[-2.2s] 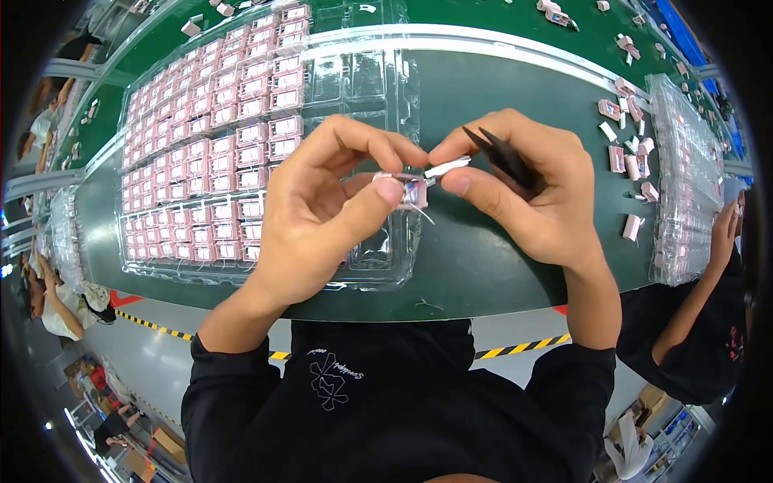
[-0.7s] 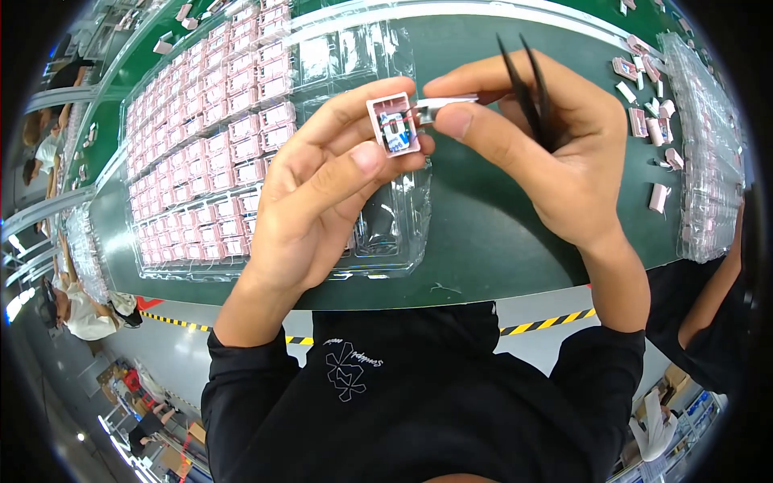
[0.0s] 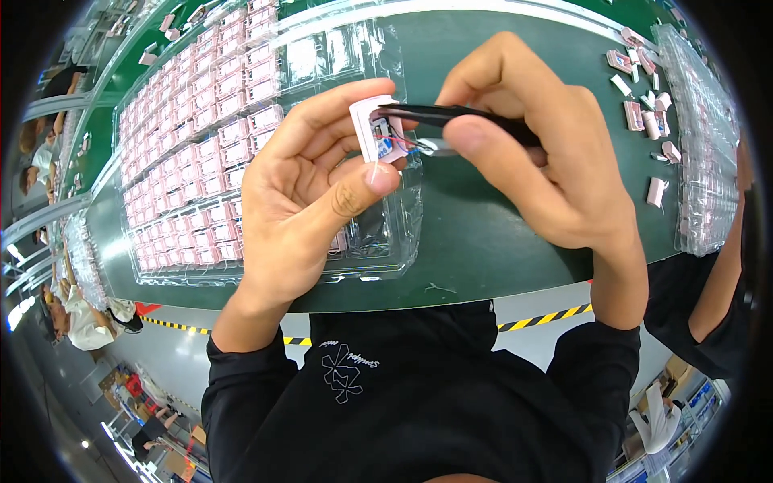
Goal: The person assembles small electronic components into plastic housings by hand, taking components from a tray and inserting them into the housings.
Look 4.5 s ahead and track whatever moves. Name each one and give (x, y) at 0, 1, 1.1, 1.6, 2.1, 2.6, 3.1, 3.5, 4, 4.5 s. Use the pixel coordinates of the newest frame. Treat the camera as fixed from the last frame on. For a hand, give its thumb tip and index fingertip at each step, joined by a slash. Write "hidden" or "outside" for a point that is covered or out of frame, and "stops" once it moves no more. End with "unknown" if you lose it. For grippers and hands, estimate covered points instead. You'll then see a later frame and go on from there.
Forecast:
black tweezers: (465, 121) (498, 137) (501, 123) (485, 133) (503, 133) (489, 103) (493, 112) (506, 108) (459, 276) (436, 251)
pink housing with wired battery: (379, 129) (384, 131) (383, 132) (388, 135) (376, 130) (382, 135) (360, 126) (387, 145) (373, 171) (381, 142)
small white and blue film scrap: (384, 141) (387, 149) (384, 145) (393, 151) (387, 137) (500, 15) stops
left hand: (396, 169)/(373, 82) (390, 164)/(389, 95) (388, 162)/(391, 93) (401, 169)/(391, 96) (384, 157)/(381, 94) (382, 156)/(395, 93) (374, 150)/(370, 84) (396, 161)/(401, 109) (365, 169)/(382, 131) (367, 160)/(386, 98)
right hand: (458, 136)/(455, 113) (462, 142)/(486, 147) (469, 124)/(488, 138) (471, 146)/(480, 132) (457, 135)/(480, 144) (441, 171)/(438, 84) (433, 164)/(425, 119) (441, 133)/(454, 93) (441, 211)/(424, 194) (449, 182)/(436, 157)

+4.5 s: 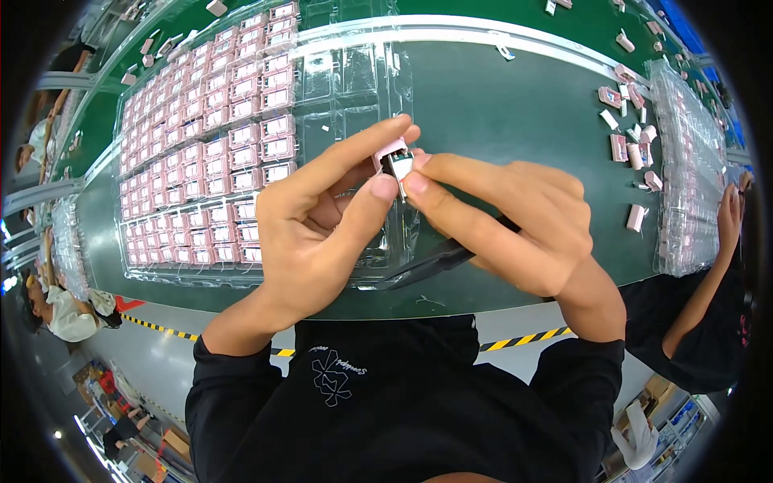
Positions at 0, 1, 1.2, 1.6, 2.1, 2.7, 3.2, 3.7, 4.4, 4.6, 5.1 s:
black tweezers: (435, 262) (442, 249) (440, 240) (464, 218) (467, 183) (376, 146) (378, 136) (527, 86) (518, 67) (520, 68) (502, 58)
pink housing with wired battery: (393, 161) (394, 154) (393, 151) (391, 153) (398, 177) (410, 160) (421, 159) (291, 151) (313, 185) (336, 187) (336, 187)
left hand: (379, 176)/(400, 120) (373, 162)/(395, 110) (386, 175)/(398, 110) (389, 166)/(396, 113) (398, 192)/(403, 140) (313, 172)/(308, 131) (323, 180)/(320, 129) (313, 155)/(296, 123) (305, 154)/(305, 146) (300, 138)/(311, 127) (305, 132)/(298, 127)
right hand: (449, 201)/(441, 178) (448, 191)/(437, 171) (443, 190)/(435, 170) (428, 178)/(434, 164) (430, 180)/(436, 163) (369, 187)/(381, 147) (373, 173)/(383, 144) (484, 88)/(480, 83) (488, 66)/(484, 68) (487, 65)/(485, 68) (476, 56)/(476, 49)

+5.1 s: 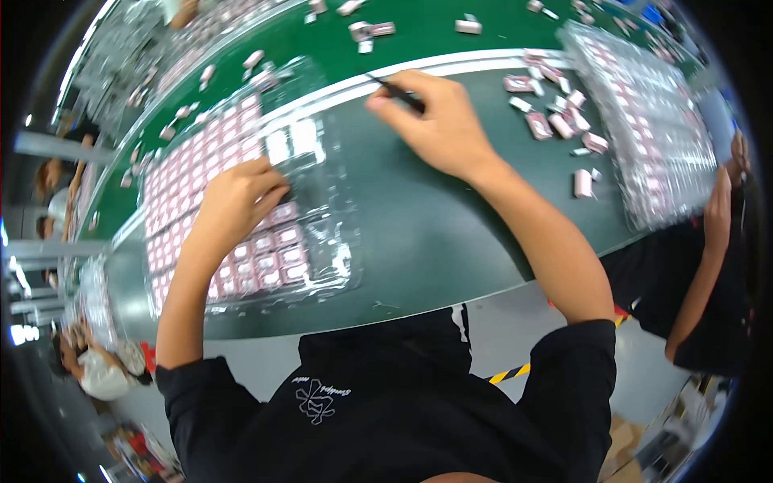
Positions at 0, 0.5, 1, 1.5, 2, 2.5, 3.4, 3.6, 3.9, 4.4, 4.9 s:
black tweezers: (401, 94) (518, 64) (450, 64) (381, 122) (384, 176) (383, 179) (394, 119) (374, 178) (369, 208) (393, 182) (398, 128)
pink housing with wired battery: (518, 83) (520, 87) (433, 68) (314, 156) (319, 181) (326, 185) (327, 184) (328, 186) (330, 174) stops
left hand: (280, 191)/(275, 188) (286, 93)/(277, 91) (339, 110)/(344, 93) (309, 162)/(324, 137) (335, 199)/(309, 169) (335, 201)/(311, 181) (341, 200)/(313, 181) (344, 204)/(317, 181) (349, 208)/(327, 174) (326, 190)/(311, 153) (326, 192)/(319, 151)
right hand: (377, 102)/(383, 95) (523, 79)/(517, 69) (426, 82)/(431, 61) (358, 146)/(372, 121) (365, 181)/(381, 178) (364, 184)/(386, 184) (364, 146)/(374, 129) (349, 201)/(351, 180) (361, 189)/(355, 178) (367, 182)/(360, 168) (358, 182)/(364, 167)

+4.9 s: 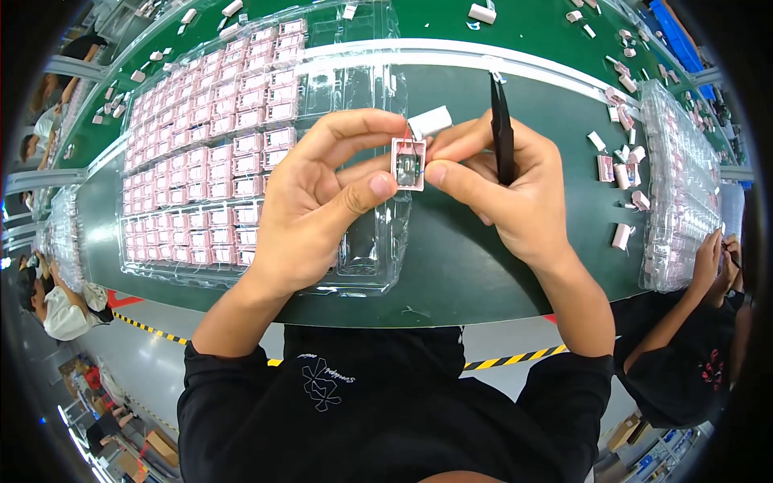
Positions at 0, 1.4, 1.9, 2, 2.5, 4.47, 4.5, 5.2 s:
black tweezers: (502, 130) (435, 285) (427, 264) (431, 264) (495, 199) (662, 162) (653, 152) (462, 161)
pink housing with wired battery: (408, 164) (392, 186) (404, 169) (403, 170) (404, 174) (323, 155) stops
left hand: (394, 178)/(389, 118) (389, 183)/(390, 162) (398, 185)/(404, 143) (399, 187)/(404, 142) (399, 196)/(402, 150) (449, 336)/(466, 331) (453, 336)/(472, 327) (472, 339)/(489, 320)
right hand: (434, 175)/(443, 158) (434, 211)/(439, 208) (445, 197)/(444, 190) (447, 200)/(439, 185) (429, 186)/(427, 142) (634, 157)/(640, 161) (624, 147)/(629, 150) outside

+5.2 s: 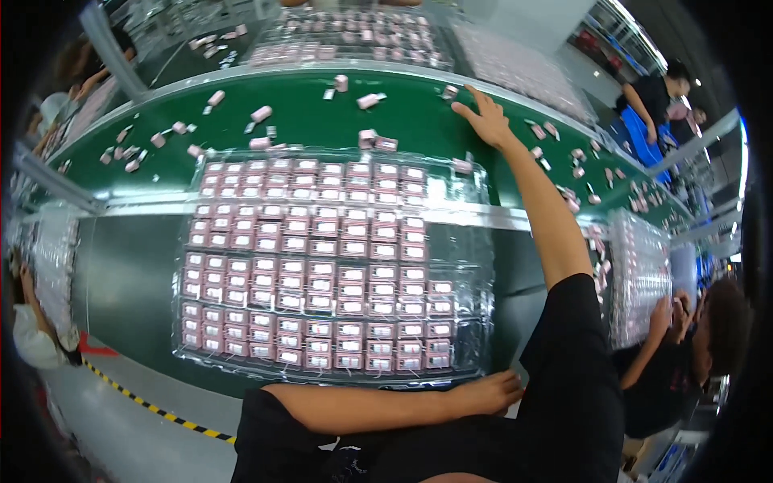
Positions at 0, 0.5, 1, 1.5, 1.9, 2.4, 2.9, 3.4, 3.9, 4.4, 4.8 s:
black tweezers: (524, 291) (524, 291) (524, 291) (524, 291) (524, 291) (524, 291) (524, 291) (524, 291) (524, 291) (524, 291) (555, 339)
pink housing with wired battery: hidden hidden hidden hidden hidden (534, 253) (508, 347) (508, 347) (508, 347) (508, 347) (514, 341)
bunch of pink housings: (368, 101) (361, 98) (382, 125) (550, 263) (549, 290) (546, 325) stops
bunch of pink housings: (568, 199) (568, 199) (568, 199) (568, 199) (524, 163) (551, 251) (567, 266) stops
bunch of pink housings: (600, 182) (600, 182) (600, 182) (600, 182) (600, 182) (600, 182) (566, 178) (501, 117) (551, 255) (545, 270) (545, 270)
left hand: (500, 408)/(511, 392) (503, 409)/(520, 393) (498, 407)/(493, 399) (496, 407)/(508, 400) (497, 406)/(508, 401) (497, 408)/(507, 401) (495, 400)/(514, 389) (492, 403)/(506, 393) (497, 400)/(509, 396) (496, 397)/(506, 394) (506, 371)/(528, 360)
right hand: (452, 107)/(466, 87) (336, 118)/(347, 92) (380, 133)/(371, 126) (558, 188)/(554, 167) (499, 159)/(514, 136) (565, 218)/(548, 193) (556, 168)/(576, 154) (482, 118)/(488, 106) (549, 249)/(541, 223) (562, 345)/(566, 330) (568, 343)/(576, 335)

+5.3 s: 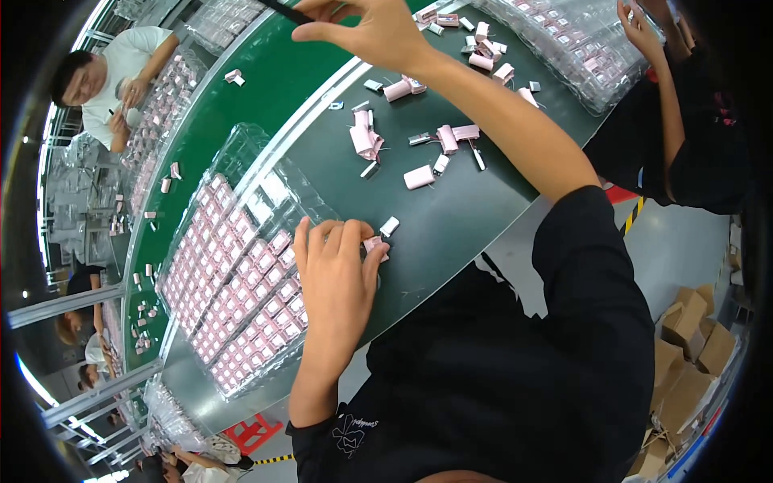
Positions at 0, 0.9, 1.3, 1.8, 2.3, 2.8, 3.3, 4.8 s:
black tweezers: (285, 11) (292, 163) (300, 185) (298, 200) (304, 194) (317, 190) (294, 159) (342, 163)
pink housing with wired battery: (376, 248) (279, 238) (277, 222) (267, 220) (271, 218) (273, 217) (281, 215) (290, 222)
left hand: (382, 248)/(365, 234) (280, 245)/(264, 216) (286, 234)/(258, 204) (280, 231)/(250, 207) (282, 228)/(253, 203) (280, 226)/(259, 199) (286, 225)/(267, 200) (294, 232)/(280, 205)
right hand: (301, 27)/(304, 7) (279, 181)/(274, 159) (300, 198)/(294, 172) (306, 207)/(279, 192) (300, 205)/(283, 190) (307, 202)/(300, 195) (296, 178)/(274, 162) (312, 188)/(288, 172)

